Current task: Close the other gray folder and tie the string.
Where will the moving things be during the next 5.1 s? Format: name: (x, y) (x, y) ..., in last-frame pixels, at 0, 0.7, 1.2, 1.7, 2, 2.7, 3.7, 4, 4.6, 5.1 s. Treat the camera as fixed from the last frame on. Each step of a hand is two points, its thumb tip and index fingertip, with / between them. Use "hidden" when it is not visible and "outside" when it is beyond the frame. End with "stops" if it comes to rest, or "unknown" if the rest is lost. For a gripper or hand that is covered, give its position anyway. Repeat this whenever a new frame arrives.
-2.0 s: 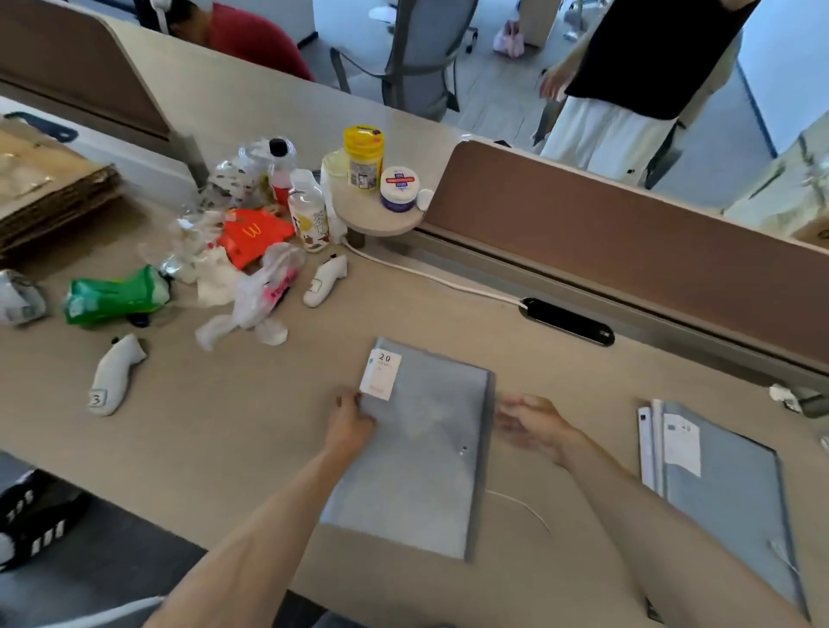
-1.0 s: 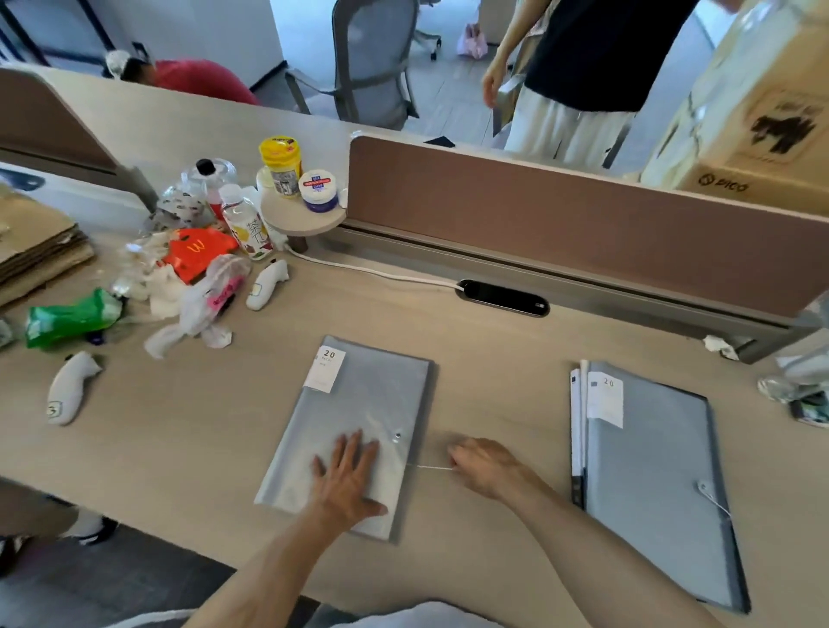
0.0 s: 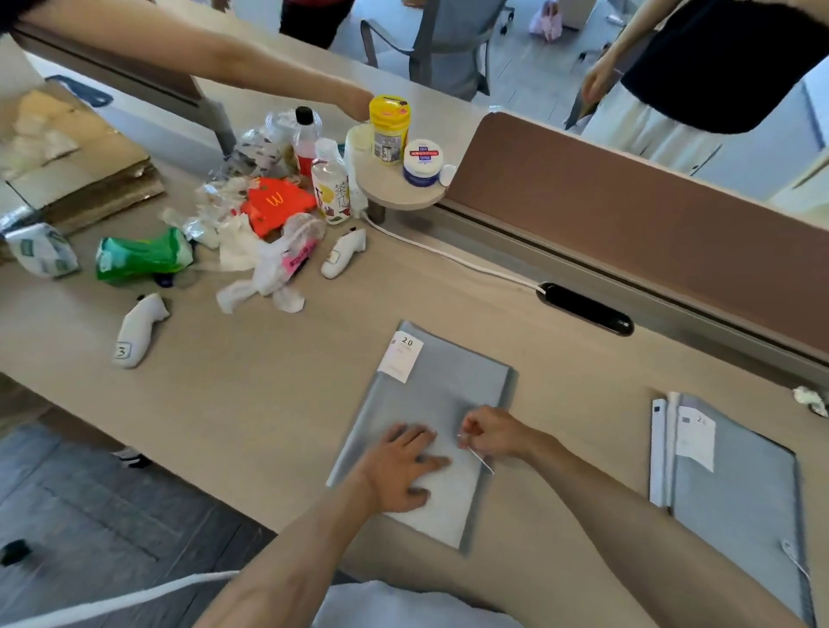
left hand: (415, 512)/(432, 479) (421, 461)/(444, 437) (430, 460)/(458, 434) (414, 445)/(442, 432) (409, 451)/(442, 430) (397, 489)/(440, 443) (418, 453)/(449, 416) (419, 452)/(450, 414) stops
right hand: (460, 444)/(465, 444) (487, 430)/(489, 430) (488, 472)/(480, 462) (460, 420)/(467, 417) (467, 420)/(476, 421) (485, 442)/(485, 444) (481, 428)/(479, 430) (483, 429)/(477, 430) (491, 436)/(478, 433) (485, 433)/(481, 429)

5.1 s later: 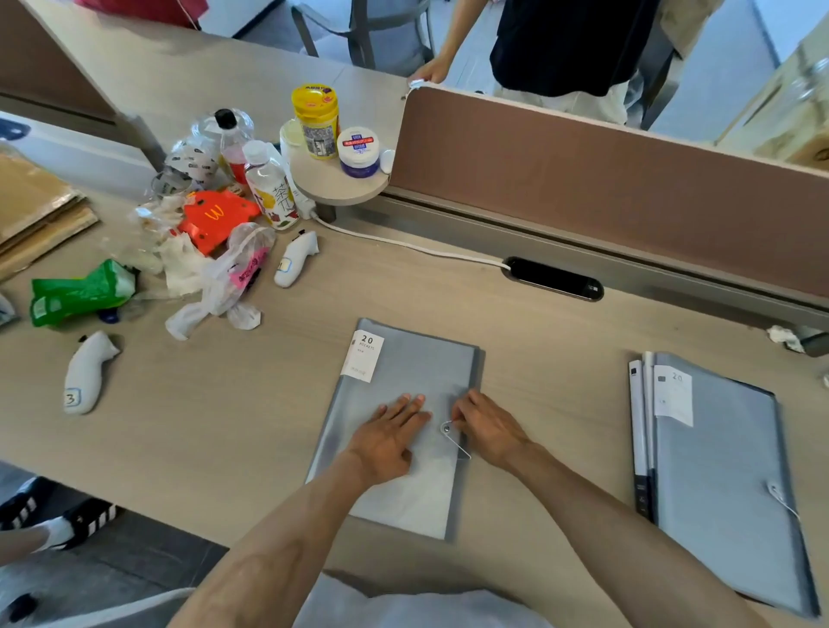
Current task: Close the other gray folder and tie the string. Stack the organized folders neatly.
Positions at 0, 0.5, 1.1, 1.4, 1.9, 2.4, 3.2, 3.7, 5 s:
gray folder with white label and string: (399, 425) (399, 423) (456, 404) (587, 430) (741, 490) (738, 488) (697, 391) (641, 383) (618, 368)
stack of gray and black folders: (719, 477) (719, 477) (719, 477) (719, 477) (719, 477) (729, 490) (690, 386) (645, 359) (623, 344)
left hand: (400, 448)/(425, 410) (362, 408)/(342, 379) (420, 371)/(419, 358) (552, 386)/(545, 368) (696, 451)/(683, 419) (729, 471)/(675, 451) (696, 385)/(657, 348) (628, 375)/(582, 313) (581, 380)/(551, 319)
right hand: (462, 424)/(457, 420) (460, 425)/(462, 401) (526, 392)/(519, 396) (666, 433)/(651, 437) (812, 491)/(792, 498) (783, 496)/(783, 514) (762, 385)/(757, 390) (712, 373)/(729, 369) (650, 389)/(710, 357)

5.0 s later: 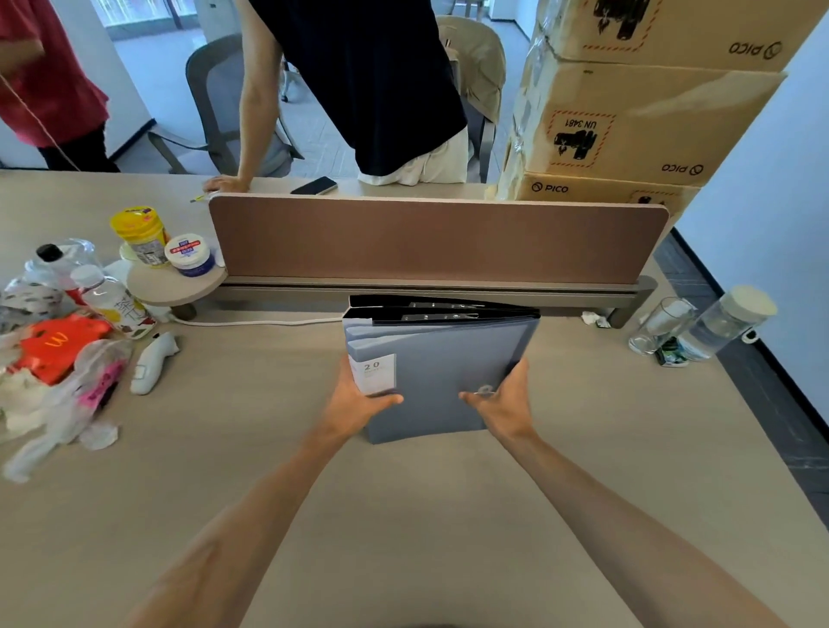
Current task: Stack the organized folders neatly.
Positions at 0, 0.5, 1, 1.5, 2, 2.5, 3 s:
gray folder with white label and string: (434, 383) (464, 368) (575, 414) (593, 397) (595, 391) (599, 389) (602, 387)
stack of gray and black folders: (438, 363) (466, 356) (579, 414) (596, 398) (597, 393) (600, 391) (605, 390)
left hand: (403, 403)/(376, 357) (437, 390)/(401, 359) (559, 409)/(514, 403) (572, 389)/(535, 386) (573, 378)/(532, 374) (563, 368)/(546, 365) (574, 379)/(558, 369)
right hand: (461, 394)/(499, 355) (500, 385)/(527, 341) (590, 424)/(648, 385) (615, 403)/(653, 376) (625, 379)/(641, 376) (642, 381)/(642, 388) (645, 382)/(640, 393)

